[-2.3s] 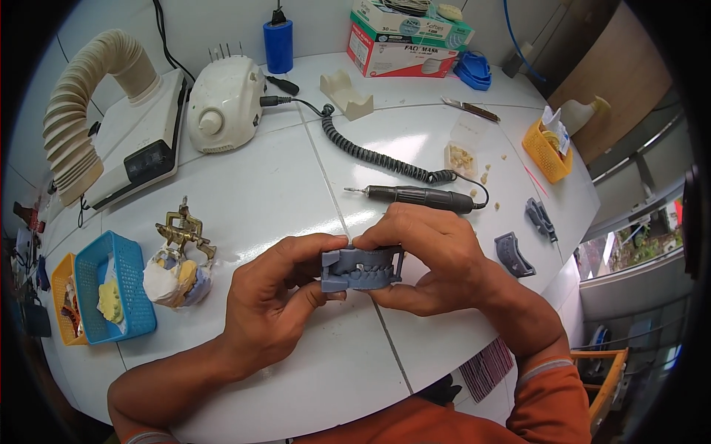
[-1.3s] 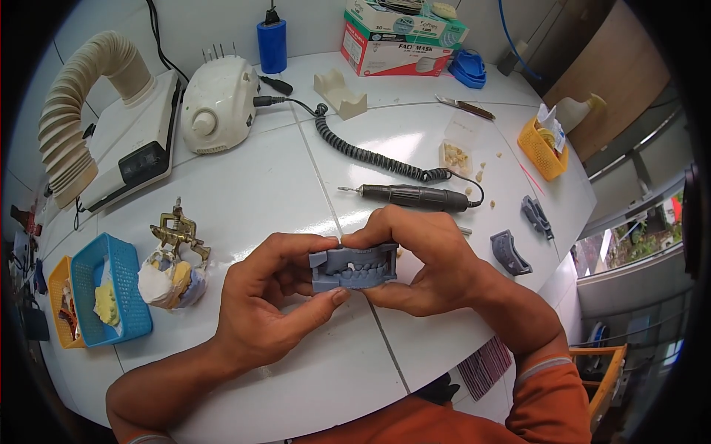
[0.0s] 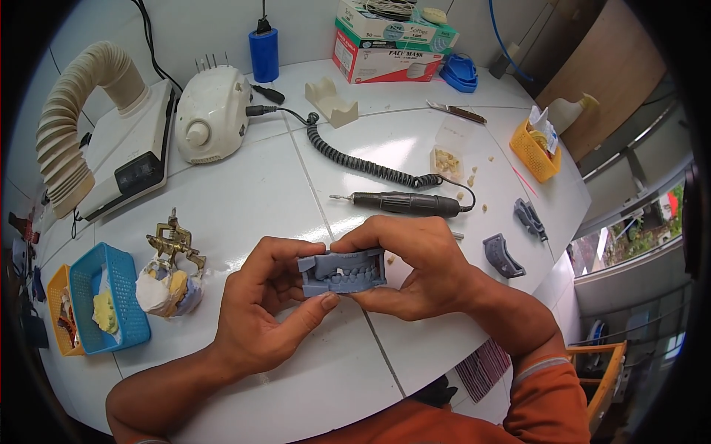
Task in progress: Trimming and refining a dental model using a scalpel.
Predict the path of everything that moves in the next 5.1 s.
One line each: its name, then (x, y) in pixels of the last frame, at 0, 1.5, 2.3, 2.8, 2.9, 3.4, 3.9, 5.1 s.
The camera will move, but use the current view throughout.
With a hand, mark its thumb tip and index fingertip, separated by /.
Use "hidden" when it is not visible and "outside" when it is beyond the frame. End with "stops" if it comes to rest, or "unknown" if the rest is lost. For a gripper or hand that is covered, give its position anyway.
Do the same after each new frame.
grey dental model half with white tooth: (344, 283) (333, 273) (336, 255) (337, 248) (338, 246) (337, 250) (331, 261) (337, 264)
grey opposing dental model half: (341, 263) (331, 259) (312, 258) (313, 251) (314, 250) (315, 253) (325, 252) (329, 243)
left hand: (331, 300)/(319, 247) (324, 301)/(319, 248) (312, 277)/(309, 235) (316, 273)/(311, 231) (316, 273)/(312, 231) (321, 279)/(315, 236) (321, 277)/(315, 251) (319, 294)/(302, 230)
right hand: (356, 293)/(341, 249) (348, 278)/(341, 248) (360, 248)/(354, 239) (364, 243)/(356, 239) (364, 243)/(356, 238) (360, 248)/(358, 239) (353, 265)/(351, 248) (357, 270)/(354, 222)

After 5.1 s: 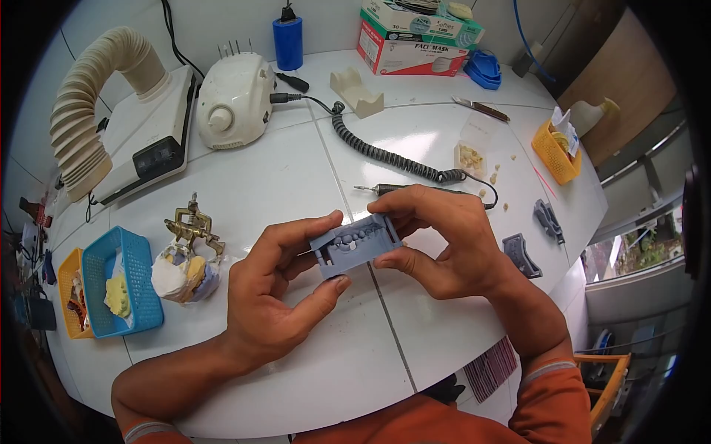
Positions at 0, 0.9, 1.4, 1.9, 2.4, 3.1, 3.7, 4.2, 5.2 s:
grey dental model half with white tooth: (359, 255) (360, 262) (363, 270) (363, 270) (358, 278) (358, 281) (361, 259) (350, 247) (382, 256)
grey opposing dental model half: (352, 233) (353, 241) (360, 247) (360, 248) (353, 257) (353, 259) (349, 240) (333, 235) (318, 215)
left hand: (340, 285)/(326, 219) (341, 288)/(330, 233) (339, 291)/(336, 236) (337, 292)/(339, 239) (347, 297)/(340, 240) (344, 303)/(343, 249) (343, 289)/(337, 240) (349, 292)/(318, 242) (314, 237)/(310, 199)
right hand: (379, 261)/(378, 213) (377, 271)/(378, 220) (375, 278)/(369, 235) (377, 279)/(369, 237) (377, 286)/(364, 244) (376, 284)/(362, 243) (373, 264)/(359, 211) (360, 265)/(354, 219) (404, 254)/(398, 237)

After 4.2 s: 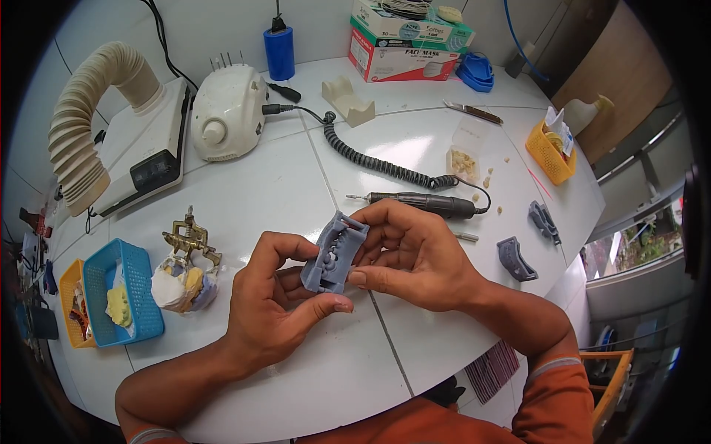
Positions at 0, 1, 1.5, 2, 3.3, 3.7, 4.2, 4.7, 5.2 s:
grey dental model half with white tooth: (343, 258) (375, 267) (443, 320) (438, 320) (436, 299) (428, 301) (428, 301) (433, 291) (430, 291)
grey opposing dental model half: (327, 246) (311, 226) (282, 235) (270, 261) (369, 306) (367, 318) stops
left hand: (344, 302)/(312, 253) (307, 249)/(303, 210) (293, 248)/(301, 224) (290, 268)/(287, 253) (409, 319)/(409, 288) (411, 325)/(399, 299) (410, 327)/(395, 303) (415, 329)/(405, 304) (415, 330)/(405, 303)
right hand: (353, 276)/(347, 229) (397, 264)/(390, 248) (455, 321)/(463, 318) (449, 320)/(458, 320) (449, 313)/(454, 283) (444, 309)/(449, 283) (444, 308)/(451, 277) (449, 297)/(452, 275) (447, 295)/(452, 274)

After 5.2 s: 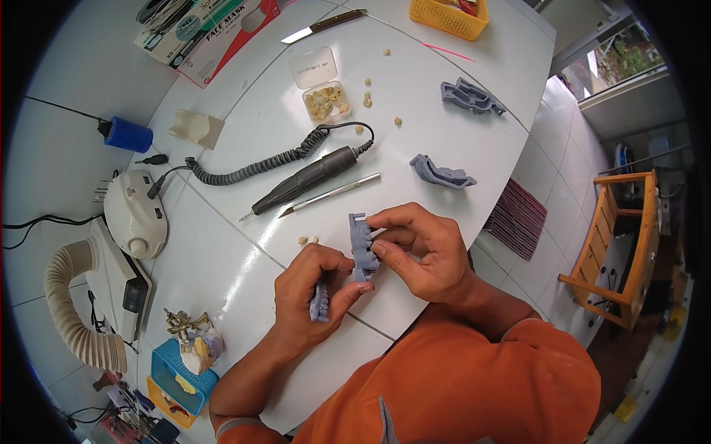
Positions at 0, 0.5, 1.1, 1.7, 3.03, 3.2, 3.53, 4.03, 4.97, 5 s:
grey dental model half with white tooth: (361, 248) (361, 250) (361, 259) (363, 258) (473, 137) (472, 137) (474, 137) stops
grey opposing dental model half: (320, 301) (324, 303) (311, 292) (310, 289) (303, 248) (311, 244) (337, 250) (360, 247) (383, 220) (383, 217)
left hand: (368, 285)/(345, 268) (368, 284)/(347, 271) (350, 268)/(342, 245) (346, 269)/(341, 242) (315, 259)/(301, 239) (321, 257)/(307, 237) (337, 260)/(327, 239) (357, 262)/(345, 244) (377, 238)/(366, 218) (375, 237)/(364, 217)
right hand: (379, 244)/(372, 223) (369, 279)/(356, 219) (370, 287)/(356, 219) (371, 282)/(355, 222) (471, 143)/(469, 123) (470, 144)/(468, 124) (471, 143)/(472, 124) (511, 170)/(518, 152) (435, 197)/(444, 173) (435, 197)/(443, 177)

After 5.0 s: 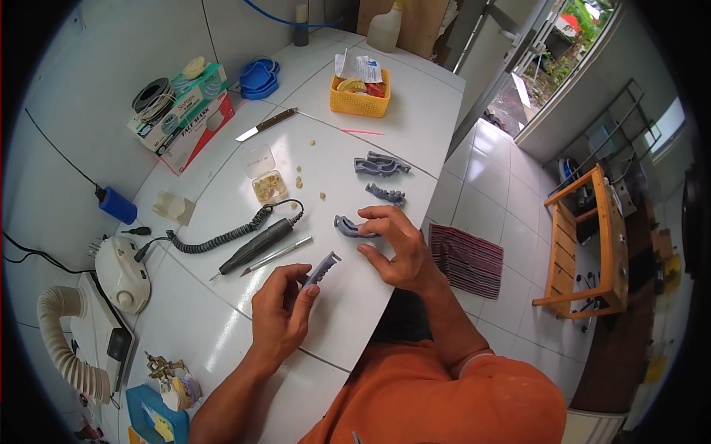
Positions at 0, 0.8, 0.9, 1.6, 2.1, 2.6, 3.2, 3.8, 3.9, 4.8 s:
grey two-jaw dental model: (355, 228) (357, 227) (358, 225) (345, 277) (332, 289) (333, 289) (331, 290) (332, 290) (332, 289) (334, 295)
left hand: (316, 286)/(307, 272) (295, 271)/(302, 267) (303, 275)/(303, 267) (344, 317)/(311, 257) (334, 310)/(319, 270) (327, 305)/(318, 268) (325, 305)/(317, 271) (325, 307)/(318, 271) (325, 306)/(317, 271) (331, 315)/(319, 277)
right hand: (363, 248)/(363, 230) (374, 236)/(371, 224) (374, 237)/(374, 223) (365, 283)/(360, 256) (350, 313)/(338, 268) (349, 307)/(343, 269) (345, 319)/(344, 269) stops

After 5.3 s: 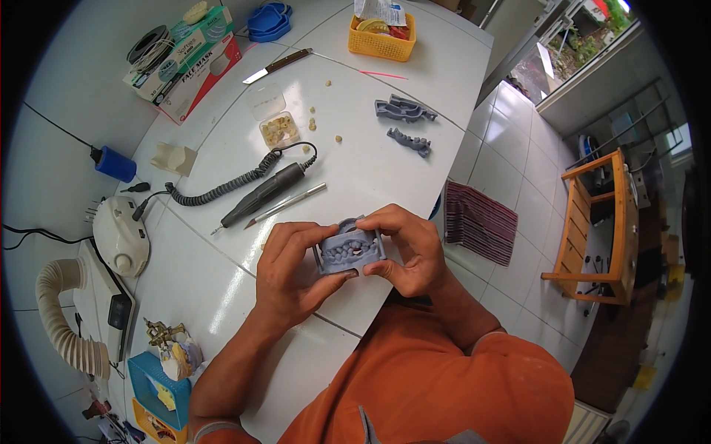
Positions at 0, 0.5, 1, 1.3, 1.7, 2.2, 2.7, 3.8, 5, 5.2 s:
grey opposing dental model half: (349, 223) (349, 223) (349, 223) (349, 223) (349, 223) (349, 223) (349, 223) (363, 209) stops
grey two-jaw dental model: (349, 251) (349, 247) (348, 246) (348, 246) (349, 245) (349, 245) (349, 247) (272, 232) (346, 267) (327, 247)
slim metal scalpel: (286, 205) (286, 205) (286, 205) (286, 205) (286, 205) (286, 205) (286, 205) (286, 205) (429, 161) (395, 187)
left hand: (345, 275)/(331, 230) (356, 283)/(326, 226) (354, 287)/(327, 233) (335, 271)/(330, 231) (334, 269)/(330, 232) (335, 269)/(330, 230) (344, 275)/(333, 228) (291, 229)/(276, 204) (345, 292)/(370, 264) (322, 275)/(342, 240)
right hand: (358, 277)/(361, 224) (364, 268)/(362, 220) (374, 266)/(358, 228) (375, 261)/(357, 228) (376, 264)/(358, 226) (376, 259)/(357, 225) (377, 267)/(358, 226) (370, 215)/(358, 194) (423, 171)/(422, 149) (386, 201)/(385, 177)

